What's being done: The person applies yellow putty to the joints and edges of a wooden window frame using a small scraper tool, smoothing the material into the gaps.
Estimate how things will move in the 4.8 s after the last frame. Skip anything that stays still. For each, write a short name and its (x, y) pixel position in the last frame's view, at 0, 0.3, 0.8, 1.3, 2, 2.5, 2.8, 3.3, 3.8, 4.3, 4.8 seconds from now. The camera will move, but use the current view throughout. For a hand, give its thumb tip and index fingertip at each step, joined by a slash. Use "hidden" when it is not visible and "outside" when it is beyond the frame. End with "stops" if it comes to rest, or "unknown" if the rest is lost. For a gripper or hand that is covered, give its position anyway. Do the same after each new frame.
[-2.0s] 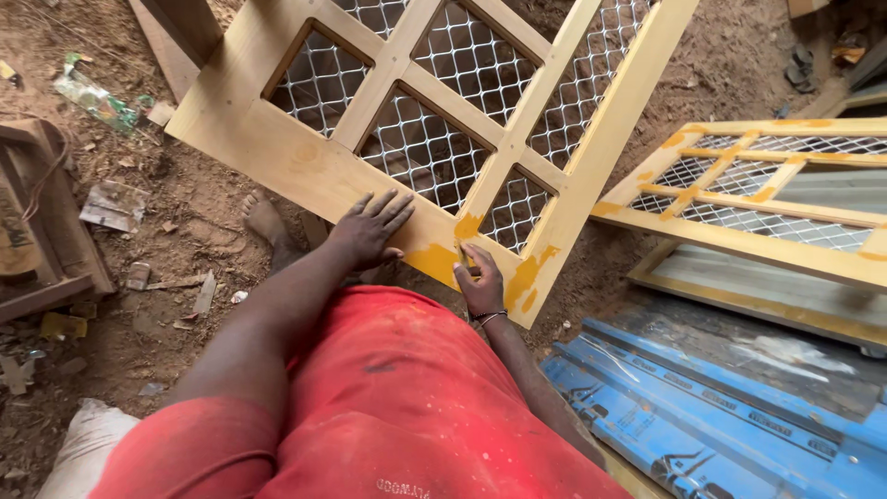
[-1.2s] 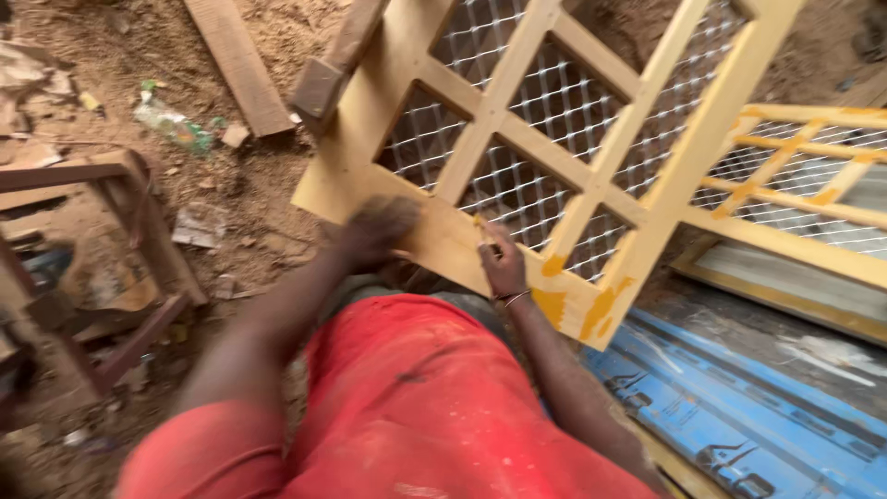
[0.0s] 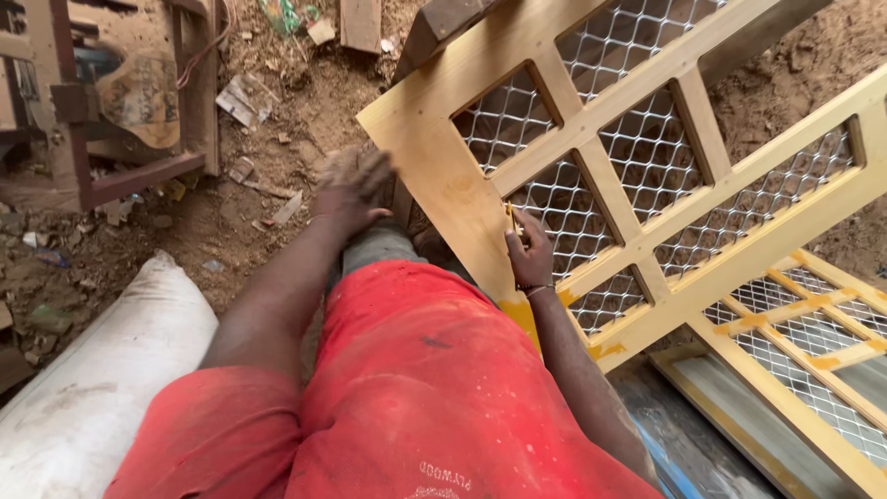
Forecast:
small putty scraper: (513, 225) (513, 230) (519, 226) (509, 234) (538, 225) (490, 201) (493, 195) (511, 216) (490, 206) (517, 189) (487, 226)
left hand: (391, 215)/(385, 163) (352, 197)/(336, 153) (372, 221)/(406, 200) (395, 237)/(414, 231) (444, 198)/(454, 146) (427, 205)/(439, 167) (433, 225)/(448, 194) (430, 222)/(447, 196) (425, 221)/(446, 197) (424, 215)/(442, 197) (424, 214)/(440, 202)
right hand: (509, 230)/(514, 209) (510, 239)/(515, 219) (519, 237)/(522, 217) (508, 244)/(514, 222) (549, 226)/(539, 210) (494, 222)/(495, 193) (493, 224)/(494, 193) (524, 208)/(511, 198) (491, 231)/(489, 207) (512, 193)/(520, 187) (485, 224)/(496, 228)

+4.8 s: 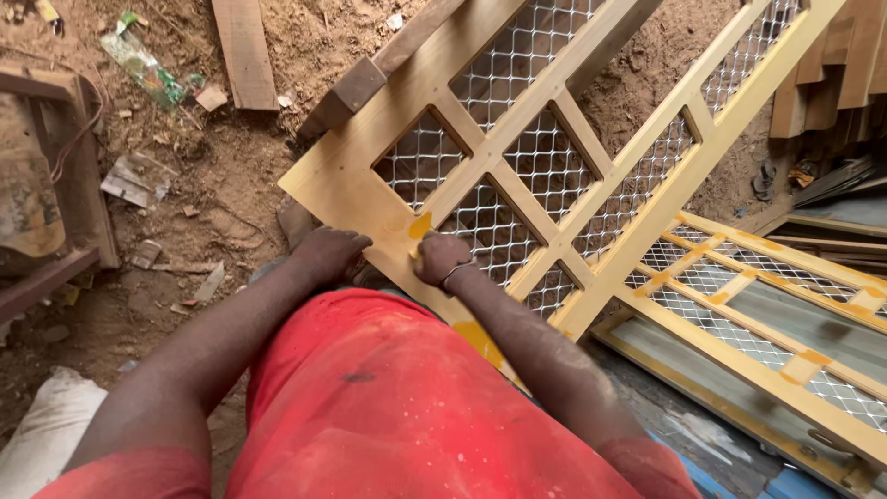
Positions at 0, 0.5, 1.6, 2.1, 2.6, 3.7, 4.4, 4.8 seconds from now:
small putty scraper: (416, 256) (438, 232) (454, 223) (431, 246) (411, 224) (434, 215) (419, 235) (438, 222)
left hand: (353, 260)/(366, 244) (350, 263)/(359, 250) (327, 274)/(338, 259) (329, 269)/(344, 248) (335, 255)/(339, 247) (343, 245)/(352, 235) stops
right hand: (414, 256)/(425, 256) (442, 245)/(440, 237) (453, 230)/(455, 221) (430, 257)/(435, 241) (412, 254)/(413, 238) (428, 216)/(438, 217) (428, 257)/(422, 233) (433, 227)/(440, 219)

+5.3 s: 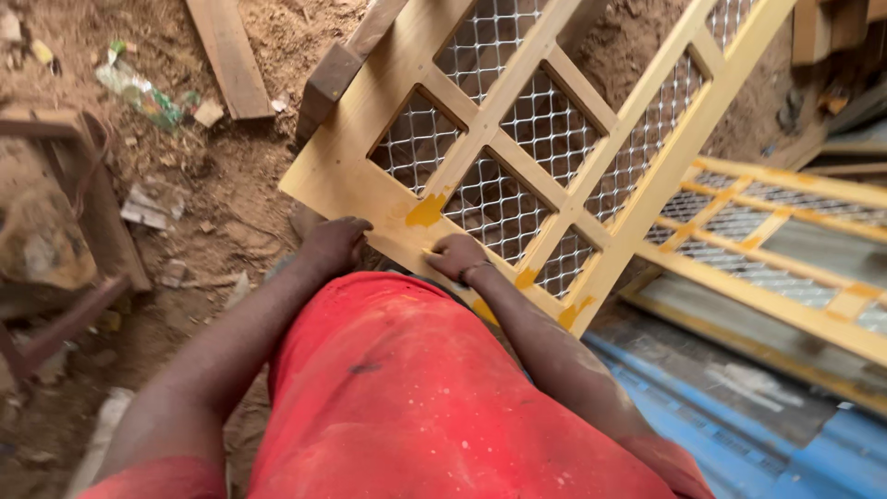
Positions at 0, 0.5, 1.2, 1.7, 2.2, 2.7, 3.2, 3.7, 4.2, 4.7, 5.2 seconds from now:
small putty scraper: (430, 255) (467, 279) (432, 245) (410, 236) (390, 232) (413, 234) (451, 288) (421, 283) (418, 278) (344, 224) (346, 204)
left hand: (363, 240)/(369, 230) (441, 210)/(461, 204) (373, 238)/(388, 219) (318, 231)/(324, 222) (310, 229)/(318, 219) (318, 219)/(327, 211) (351, 254)/(371, 210) (246, 263)/(213, 214) (352, 288)/(370, 238) (210, 179)/(194, 128) (217, 229)/(214, 195)
right hand: (426, 258)/(435, 257) (465, 285)/(465, 273) (431, 254)/(437, 232) (407, 232)/(418, 227) (384, 212)/(396, 223) (407, 242)/(417, 234) (443, 291)/(455, 280) (423, 293)/(422, 276) (419, 275)/(418, 260) (333, 232)/(345, 204) (336, 203)/(351, 209)

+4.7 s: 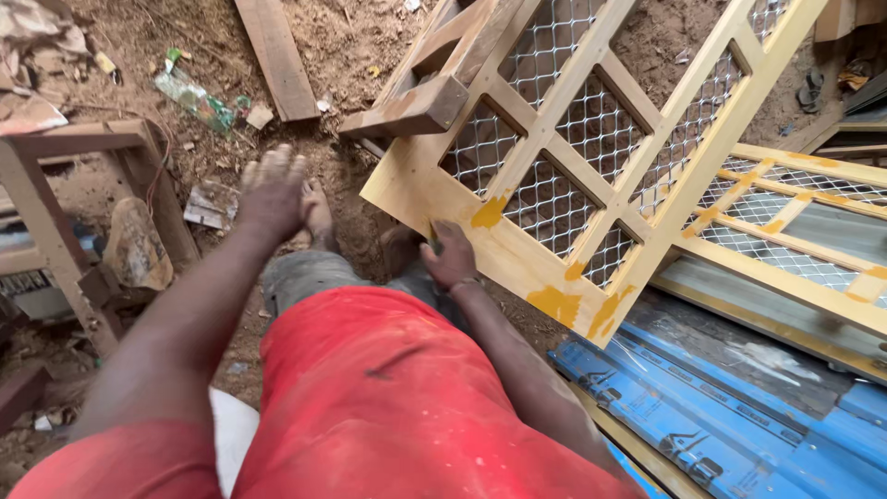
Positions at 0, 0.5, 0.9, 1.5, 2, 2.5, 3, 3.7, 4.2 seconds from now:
small putty scraper: (434, 237) (432, 217) (436, 223) (443, 218) (423, 216) (419, 220) (422, 210) (433, 188) (446, 178)
left hand: (318, 200)/(302, 154) (325, 246)/(320, 215) (322, 236)/(313, 213) (329, 236)/(320, 231) (354, 243)/(342, 228) (347, 251)/(335, 234) (357, 246)/(347, 233) (356, 248)/(347, 233) (351, 247)/(341, 231)
right hand: (424, 245)/(434, 218) (424, 217)/(435, 221) (433, 198)/(432, 213) (448, 233)/(441, 210) (436, 233)/(427, 215) (432, 236)/(424, 216) (438, 223)/(428, 208) (436, 194)/(437, 187) (457, 184)/(445, 170)

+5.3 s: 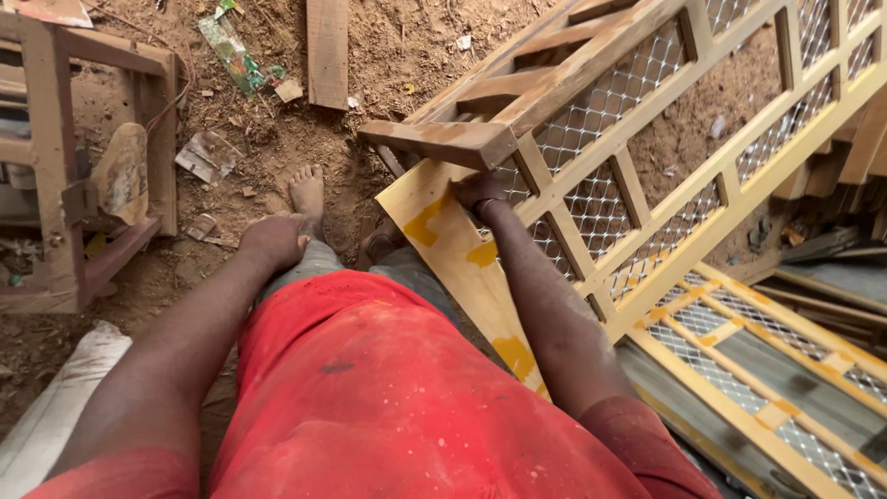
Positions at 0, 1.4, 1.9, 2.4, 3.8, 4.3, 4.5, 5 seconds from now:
small putty scraper: (455, 187) (434, 189) (447, 195) (417, 202) (463, 278) (466, 227) (456, 207) (451, 167)
left hand: (306, 243)/(296, 230) (279, 247)/(265, 235) (279, 244)/(261, 236) (280, 239)/(266, 228) (328, 236)/(318, 222) (302, 270)/(290, 253) (276, 278)/(262, 264) (248, 195)/(231, 185)
right hand: (450, 184)/(463, 193) (441, 213)/(436, 190) (443, 193)/(455, 199) (422, 225)/(417, 201) (463, 289)/(460, 276) (473, 242)/(465, 223) (459, 221)/(455, 205) (446, 163)/(456, 170)

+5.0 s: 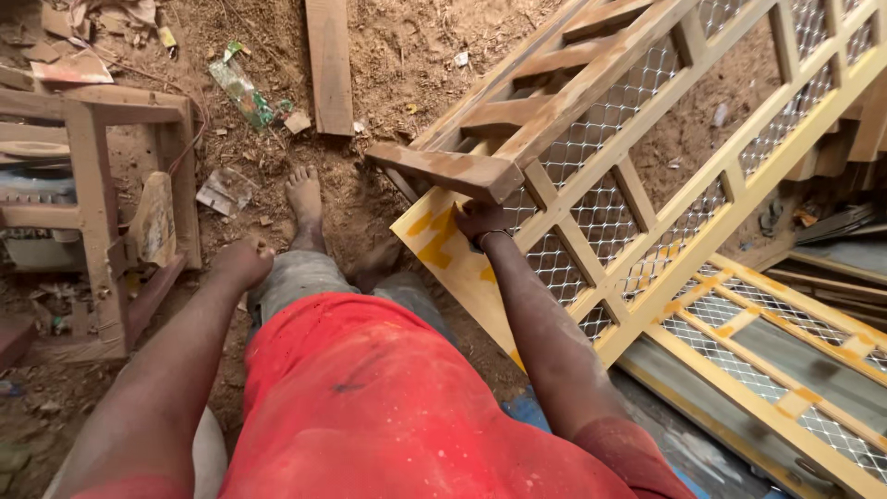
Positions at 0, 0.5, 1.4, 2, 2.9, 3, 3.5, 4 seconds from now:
small putty scraper: (459, 211) (442, 287) (519, 371) (498, 371) (519, 460) (521, 462) (556, 460) (594, 484)
left hand: (273, 254)/(257, 244) (292, 237)/(283, 226) (385, 287)/(383, 267) (344, 399)/(331, 385) (344, 483)/(331, 470) (350, 472)/(337, 462) (430, 451)/(417, 434) (493, 455)/(488, 438)
right hand: (453, 209)/(463, 213) (447, 272)/(439, 269) (526, 362)/(520, 348) (500, 377)/(496, 361) (519, 470)/(521, 454) (521, 471)/(523, 455) (550, 465)/(554, 451) (586, 493)/(592, 478)

